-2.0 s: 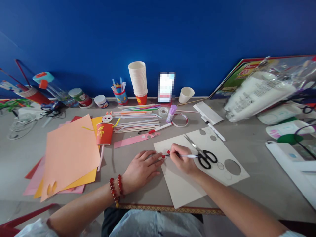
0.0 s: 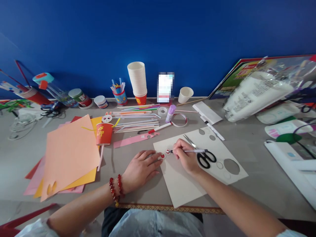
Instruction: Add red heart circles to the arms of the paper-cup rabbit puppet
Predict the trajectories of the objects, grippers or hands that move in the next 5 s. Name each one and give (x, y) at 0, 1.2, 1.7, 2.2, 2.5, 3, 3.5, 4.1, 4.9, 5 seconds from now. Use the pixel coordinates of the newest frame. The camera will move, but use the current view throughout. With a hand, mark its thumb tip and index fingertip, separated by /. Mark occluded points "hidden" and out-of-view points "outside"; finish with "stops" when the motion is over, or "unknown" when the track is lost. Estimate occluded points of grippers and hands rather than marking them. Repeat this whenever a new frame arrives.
left hand: (158, 171)/(164, 161) (167, 171)/(170, 157) (168, 172)/(169, 156) unknown

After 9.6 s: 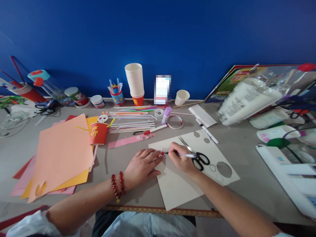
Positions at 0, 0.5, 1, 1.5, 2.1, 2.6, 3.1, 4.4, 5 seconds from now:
black and clear pen: (180, 155) (181, 155) (181, 155) (180, 153) (180, 153) (182, 153) (182, 152) (199, 137) (228, 141)
left hand: (161, 173)/(164, 158) (161, 173)/(163, 158) (161, 173)/(163, 158) (161, 173)/(164, 158) (160, 173)/(164, 158) (160, 173)/(164, 158) (157, 169)/(162, 161) (140, 151)/(145, 147) (125, 129)/(128, 129)
right hand: (171, 150)/(175, 156) (171, 151)/(176, 156) (171, 151)/(176, 157) (170, 150)/(175, 155) (170, 150)/(175, 155) (172, 149)/(176, 155) (170, 144)/(168, 142) (185, 134)/(181, 134) (215, 133)/(207, 136)

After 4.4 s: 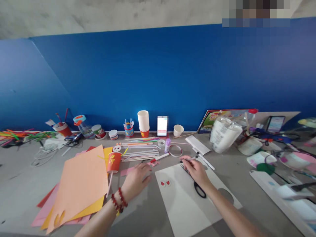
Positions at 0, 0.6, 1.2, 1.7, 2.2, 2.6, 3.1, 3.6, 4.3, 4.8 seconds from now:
black and clear pen: (190, 159) (206, 161) (180, 168) (180, 171) (181, 174) (177, 175) (182, 155) (178, 157) stops
black pen cap: (146, 161) (146, 161) (147, 160) (159, 170) (167, 177) (162, 180) (179, 148) (176, 150) stops
red paper-cup rabbit puppet: (114, 161) (114, 161) (114, 161) (114, 161) (114, 161) (114, 161) (115, 161) (117, 164) (157, 178) (158, 185)
left hand: (150, 175)/(153, 172) (136, 156)/(138, 157) (146, 161)/(148, 162) (156, 171)/(159, 171) (159, 176)/(163, 178) (160, 182)/(161, 177) (113, 163)/(103, 160) (120, 165)/(106, 157) (146, 180)/(146, 169) (142, 173)/(143, 171)
right hand: (183, 159)/(180, 160) (203, 158)/(199, 161) (181, 167)/(180, 171) (180, 170)/(178, 174) (178, 172)/(177, 178) (178, 173)/(177, 180) (188, 161)/(178, 156) (189, 171)/(178, 165) (156, 181)/(153, 165) (158, 188)/(154, 170)

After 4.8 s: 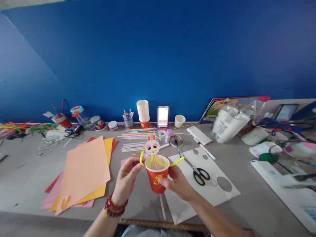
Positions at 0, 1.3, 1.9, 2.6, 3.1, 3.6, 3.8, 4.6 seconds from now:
red paper-cup rabbit puppet: (157, 175) (143, 176) (141, 173) (140, 176) (140, 176) (140, 176) (140, 176) (140, 170)
left hand: (141, 164)/(142, 162) (133, 161)/(136, 163) (132, 156)/(135, 161) (133, 158)/(135, 165) (133, 158)/(134, 165) (132, 158)/(134, 165) (133, 158)/(134, 165) (134, 155)/(137, 158)
right hand: (157, 179)/(153, 161) (140, 184)/(144, 163) (147, 182)/(148, 163) (169, 167)/(167, 166) (185, 144)/(183, 144) (186, 141)/(184, 142) (179, 140)/(178, 140) (167, 167)/(166, 169)

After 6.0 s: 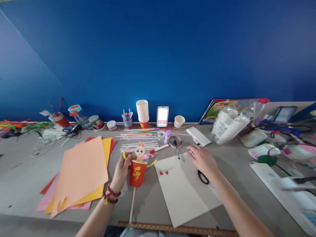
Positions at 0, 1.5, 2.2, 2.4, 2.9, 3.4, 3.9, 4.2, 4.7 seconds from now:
thin white tape roll: (175, 142) (174, 140) (168, 175) (168, 185) (168, 188) (167, 189) (166, 188) (166, 189) (159, 176)
left hand: (131, 155)/(132, 154) (129, 157)/(128, 151) (157, 184)/(161, 172) (164, 188)/(166, 186) (163, 190)/(160, 195) (163, 195)/(162, 200) (164, 197)/(167, 199) (160, 192)/(165, 202) (162, 191)/(170, 188)
right hand: (189, 152)/(186, 151) (181, 146)/(177, 145) (177, 183)/(182, 183) (173, 183)/(181, 182) (174, 185)/(173, 194) (178, 184)/(169, 189) (175, 188)/(168, 185) (176, 189)/(170, 185) (172, 188)/(170, 183)

